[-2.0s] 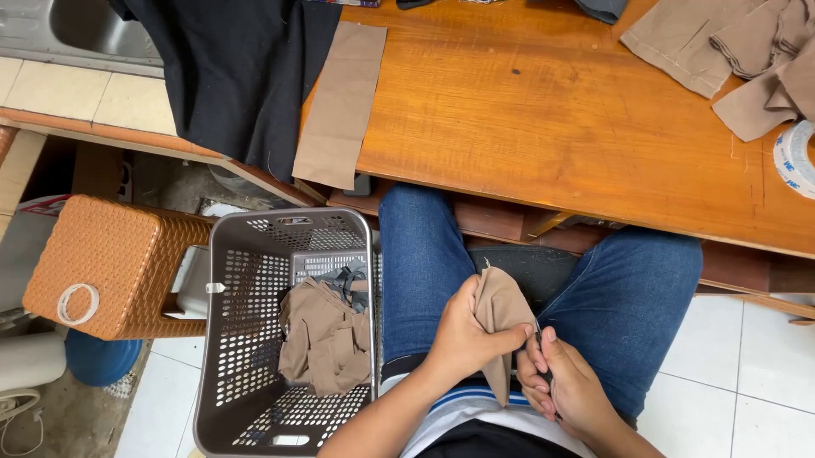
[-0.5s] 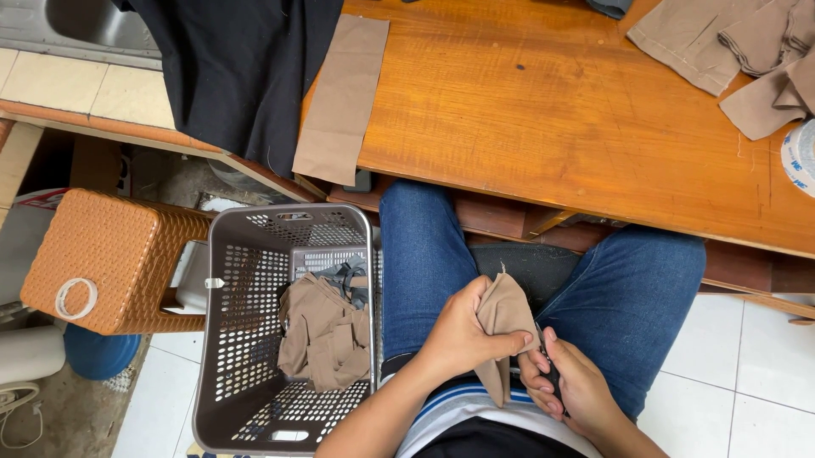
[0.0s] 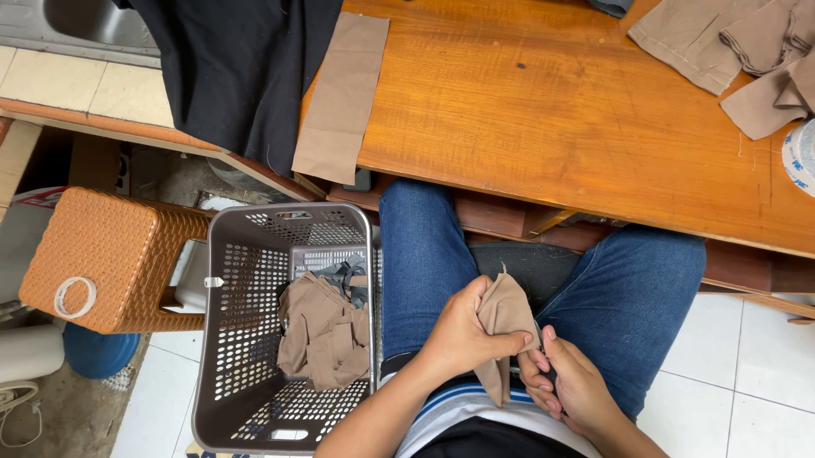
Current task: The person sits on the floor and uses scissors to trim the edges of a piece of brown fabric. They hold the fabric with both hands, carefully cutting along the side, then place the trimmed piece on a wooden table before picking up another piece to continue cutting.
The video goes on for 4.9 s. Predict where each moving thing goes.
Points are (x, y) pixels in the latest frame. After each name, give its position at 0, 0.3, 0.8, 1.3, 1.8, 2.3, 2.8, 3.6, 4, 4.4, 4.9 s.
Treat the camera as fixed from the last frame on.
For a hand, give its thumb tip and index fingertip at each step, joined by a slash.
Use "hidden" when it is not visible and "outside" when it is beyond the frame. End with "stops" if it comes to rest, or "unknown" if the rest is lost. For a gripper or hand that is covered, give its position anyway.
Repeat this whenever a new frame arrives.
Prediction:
left hand: (526, 337)/(491, 316) (527, 335)/(492, 315) (526, 335)/(493, 315) (526, 336)/(493, 316) (526, 335)/(495, 315) (531, 339)/(498, 316) (535, 344)/(497, 318) (530, 344)/(493, 319) (526, 320)/(501, 317) (533, 332)/(499, 318) (538, 340)/(513, 319)

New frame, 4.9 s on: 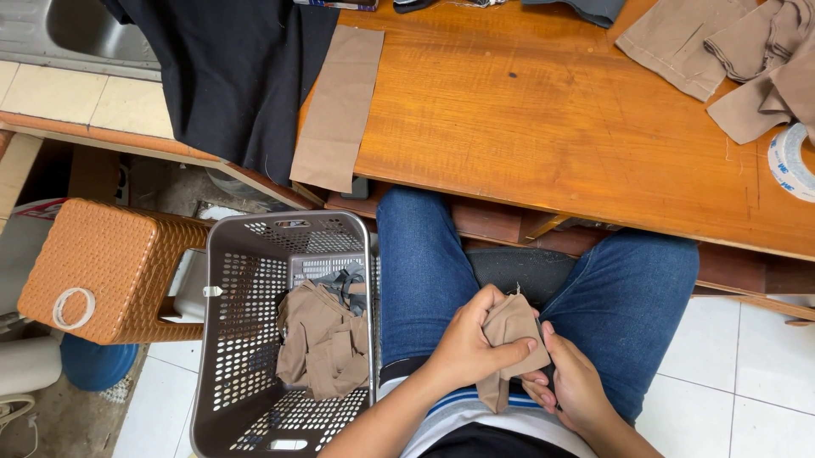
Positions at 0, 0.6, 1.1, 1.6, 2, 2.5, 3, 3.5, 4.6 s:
brown fabric piece: (513, 331) (513, 332) (513, 331) (512, 331) (512, 330) (517, 332) (517, 333) (515, 333) (499, 349)
left hand: (534, 343)/(508, 323) (532, 344)/(500, 326) (532, 342)/(500, 327) (531, 342)/(500, 327) (532, 342)/(503, 325) (539, 344)/(507, 326) (539, 348)/(504, 327) (539, 349)/(506, 329) (499, 296)/(475, 328)
right hand: (541, 322)/(539, 377) (546, 321)/(540, 381) (545, 319)/(542, 382) (543, 321)/(534, 373) (544, 320)/(516, 351) (548, 317)/(545, 376) (549, 319)/(540, 371) (546, 319)/(526, 357) (528, 364)/(539, 382)

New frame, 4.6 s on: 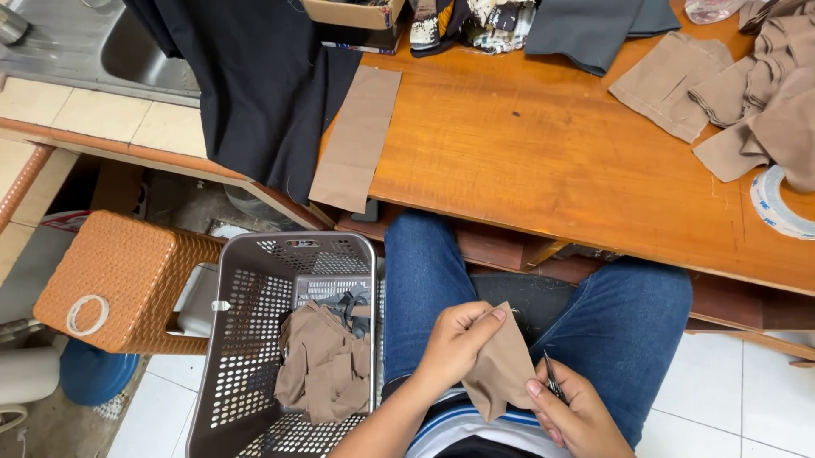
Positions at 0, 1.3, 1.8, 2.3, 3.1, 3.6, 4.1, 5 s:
brown fabric piece: (500, 363) (521, 359) (521, 359) (521, 357) (522, 357) (522, 356) (526, 370) (527, 377)
left hand: (501, 311)/(478, 340) (535, 369)/(510, 352) (535, 370)/(514, 352) (535, 368)/(512, 352) (536, 366)/(515, 351) (537, 366)/(516, 351) (532, 350)/(513, 348) (537, 363)/(520, 355)
right hand: (528, 379)/(539, 398) (554, 364)/(524, 389) (553, 360)/(519, 388) (553, 361)/(520, 391) (553, 359)/(518, 386) (551, 359)/(525, 391) (553, 357)/(523, 386) (554, 356)/(519, 386)

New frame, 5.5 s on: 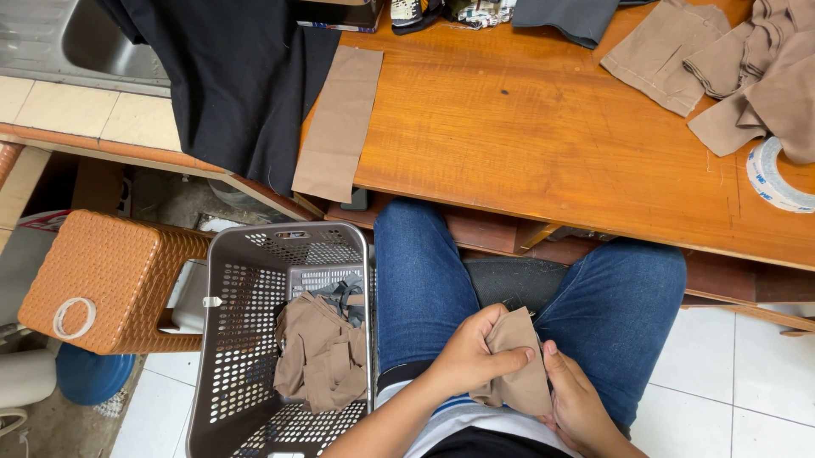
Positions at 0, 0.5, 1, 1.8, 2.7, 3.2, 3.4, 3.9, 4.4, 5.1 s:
left hand: (531, 353)/(513, 343) (532, 352)/(514, 342) (537, 359)/(515, 348) (538, 363)/(519, 350) (540, 363)/(517, 350) (538, 362)/(519, 349) (541, 369)/(519, 351) stops
right hand: (548, 343)/(520, 382) (547, 342)/(517, 379) (554, 339)/(522, 352) (552, 340)/(516, 344) (552, 338)/(512, 345) (552, 340)/(535, 368) (553, 338)/(532, 368) (555, 337)/(535, 365) (554, 334)/(518, 350) (557, 336)/(541, 368)

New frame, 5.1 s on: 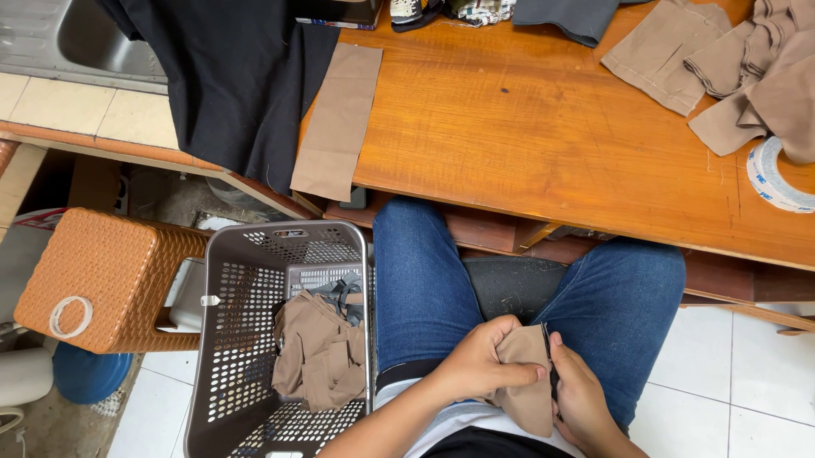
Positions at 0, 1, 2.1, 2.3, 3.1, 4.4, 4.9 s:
brown fabric piece: (525, 380) (525, 378) (523, 376) (524, 375) (522, 385) (506, 344) (497, 322)
small black thread snips: (551, 361) (550, 363) (546, 355) (546, 354) (548, 360) (568, 347) (567, 305)
left hand: (542, 372)/(517, 356) (543, 368)/(521, 352) (542, 367)/(520, 351) (542, 368)/(519, 352) (541, 378)/(518, 359) (502, 312)/(503, 312) (515, 336)/(513, 310)
right hand: (557, 336)/(540, 368) (552, 337)/(524, 359) (550, 335)/(518, 357) (550, 335)/(518, 356) (551, 334)/(535, 368) (540, 343)/(530, 334) (533, 302)/(531, 299)

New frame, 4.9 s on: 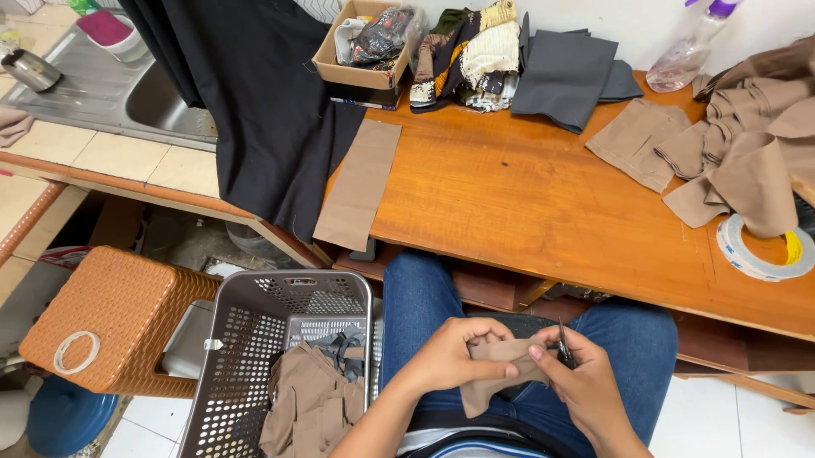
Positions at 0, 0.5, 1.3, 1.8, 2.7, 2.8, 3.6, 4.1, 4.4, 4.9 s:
brown fabric piece: (500, 364) (521, 338) (482, 340) (491, 347) (486, 344) (483, 343) (491, 349) (495, 352) (501, 357) (507, 364)
small black thread snips: (564, 351) (639, 330) (568, 369) (572, 376) (561, 367) (567, 361) (591, 345) (569, 363) (587, 351) (611, 338)
left hand: (518, 374)/(515, 351) (443, 350)/(430, 349) (500, 345)/(497, 299) (487, 340)/(494, 291) (515, 370)/(512, 302) (510, 368)/(505, 301) (518, 375)/(514, 307) (521, 383)/(515, 311) (529, 389)/(522, 315) (535, 390)/(529, 325)
right hand: (533, 348)/(531, 344) (609, 327)/(613, 320) (541, 366)/(546, 363) (544, 375)/(548, 372) (529, 366)/(524, 366) (536, 362)/(531, 365) (561, 343)/(557, 345) (537, 359)/(534, 367) (559, 345)/(553, 348) (582, 330)/(577, 335)

